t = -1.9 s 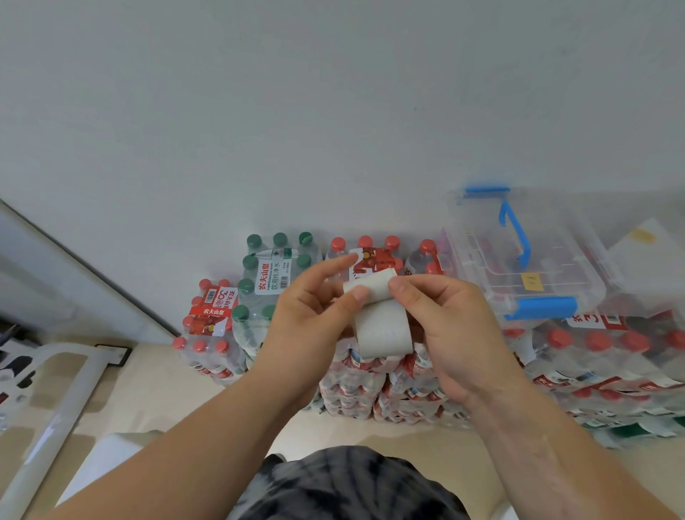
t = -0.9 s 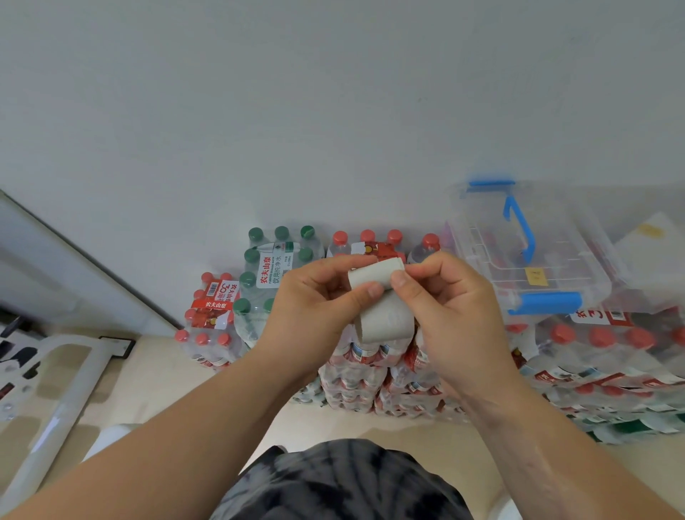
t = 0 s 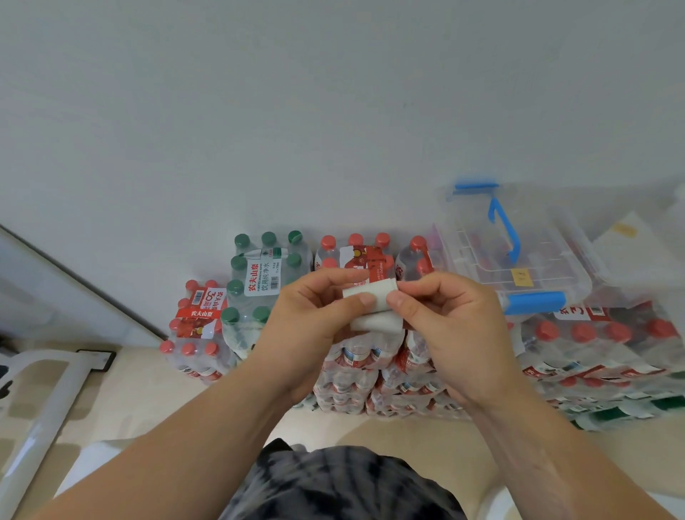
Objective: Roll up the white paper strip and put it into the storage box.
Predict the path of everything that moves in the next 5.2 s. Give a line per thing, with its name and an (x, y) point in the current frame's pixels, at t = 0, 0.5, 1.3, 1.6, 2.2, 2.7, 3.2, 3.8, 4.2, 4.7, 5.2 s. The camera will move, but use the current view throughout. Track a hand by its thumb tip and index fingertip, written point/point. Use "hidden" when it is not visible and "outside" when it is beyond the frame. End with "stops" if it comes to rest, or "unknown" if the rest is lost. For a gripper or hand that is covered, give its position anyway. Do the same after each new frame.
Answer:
white paper strip: (374, 305) (347, 263) (423, 247) (529, 258) outside (637, 218) (600, 233) (592, 243) (595, 241) (595, 247) (591, 250)
left hand: (377, 300)/(371, 281) (347, 273)/(345, 262) (422, 241)/(432, 231) (528, 245)/(544, 239) outside (655, 232)/(649, 223) (616, 242)/(610, 241) (611, 241)/(607, 241) (618, 239)/(608, 242) (615, 247)/(612, 248) (608, 250)/(610, 251)
right hand: (389, 296)/(393, 285) (366, 257)/(366, 255) (401, 263)/(451, 224) (544, 250)/(546, 253) outside (648, 260)/(654, 238) (613, 284)/(613, 269) (616, 275)/(605, 255) (614, 269)/(607, 269) (626, 270)/(623, 278) (605, 272)/(604, 258)

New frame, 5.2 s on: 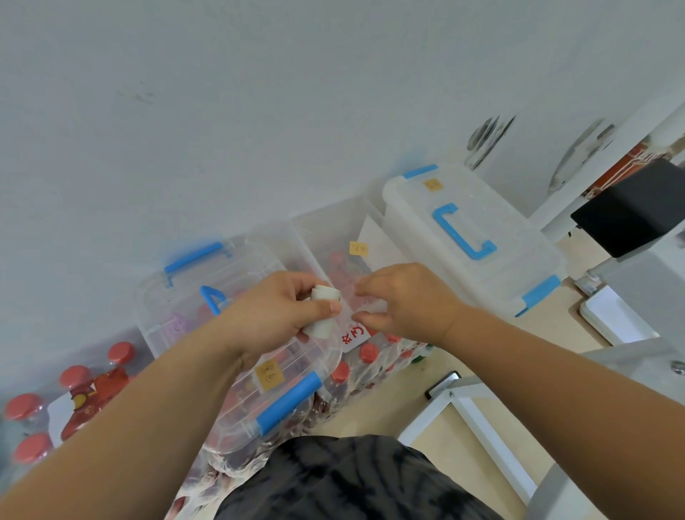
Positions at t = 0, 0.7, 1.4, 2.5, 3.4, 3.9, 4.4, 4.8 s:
white paper strip: (323, 309) (338, 302) (352, 296) (357, 294) (342, 300) (343, 291) (343, 282) (343, 274)
left hand: (336, 304)/(341, 301) (351, 291)/(364, 297) (363, 324)/(351, 301) (355, 331)/(357, 303) (343, 325)/(352, 308) (352, 325)/(365, 304) (358, 314)/(370, 296) (348, 285)/(360, 272)
right hand: (351, 313)/(350, 289) (366, 312)/(361, 317) (360, 315)/(358, 321) (357, 318)/(350, 326) (359, 317)/(348, 324) (362, 309)/(350, 317) (364, 309)/(350, 317) (359, 312)/(348, 321)

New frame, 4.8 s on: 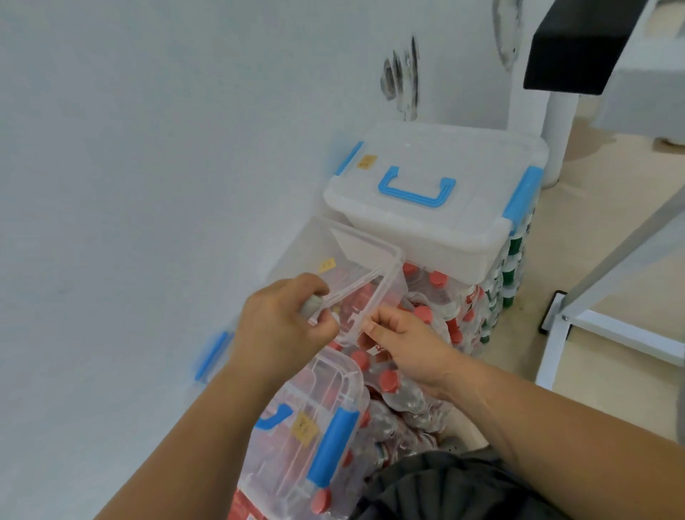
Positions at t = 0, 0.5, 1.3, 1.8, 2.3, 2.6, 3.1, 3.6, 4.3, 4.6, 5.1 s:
white paper strip: (311, 307) (305, 310) (218, 256) (193, 373) (171, 405) (245, 388) (294, 316) (301, 281) (306, 298) stops
clear flat lid with yellow sticker: (325, 267) (323, 268) (286, 237) (282, 295) (267, 394) (271, 406) stops
left hand: (323, 313)/(325, 296) (318, 301)/(316, 289) (234, 230)/(237, 227) (222, 347)/(221, 336) (199, 380)/(196, 380) (236, 366)/(258, 361) (263, 286)/(273, 251) (266, 255)/(280, 239) (306, 310)/(269, 280) stops
right hand: (364, 322)/(360, 335) (362, 300)/(359, 331) (363, 302)/(365, 338) (333, 258)/(336, 262) (312, 358)/(308, 340) (294, 354)/(298, 343) (291, 318)/(297, 301) (301, 284)/(298, 273) (311, 304)/(305, 294) (313, 302)/(304, 292) (305, 303)/(304, 292)

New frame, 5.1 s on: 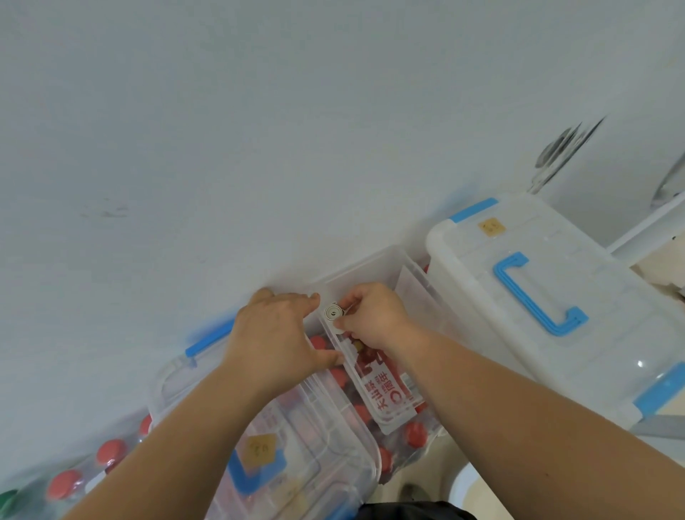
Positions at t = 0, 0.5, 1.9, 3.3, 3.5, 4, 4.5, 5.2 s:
left hand: (346, 349)/(316, 285) (345, 347)/(315, 281) (341, 341)/(326, 291) (345, 343)/(328, 296) (344, 344)/(325, 292) (334, 337)/(319, 291) (259, 400)/(220, 356) (231, 454)/(175, 417)
right hand: (334, 323)/(339, 312) (344, 323)/(343, 315) (339, 328)/(336, 311) (346, 327)/(350, 318) (342, 330)/(340, 318) (350, 327)/(350, 315) (280, 411)/(306, 379) (289, 385)/(302, 365)

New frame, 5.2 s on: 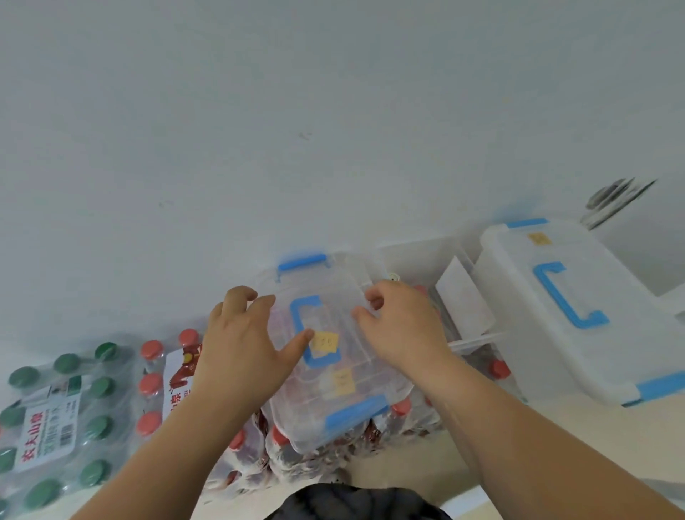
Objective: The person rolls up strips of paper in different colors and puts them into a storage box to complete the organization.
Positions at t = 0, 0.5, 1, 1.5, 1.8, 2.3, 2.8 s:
clear flat lid with yellow sticker: (325, 343) (431, 289) (432, 289) (438, 291) (441, 289) stops
left hand: (311, 331)/(267, 304) (433, 328)/(396, 261) (431, 313)/(396, 272) (435, 352)/(403, 291) (430, 362)/(411, 295) (442, 358)/(418, 289) (445, 355)/(429, 264)
right hand: (356, 304)/(365, 297) (482, 266)/(474, 264) (444, 290)/(450, 287) (453, 319)/(466, 305) (453, 322)/(468, 303) (453, 329)/(470, 301) (452, 326)/(470, 297)

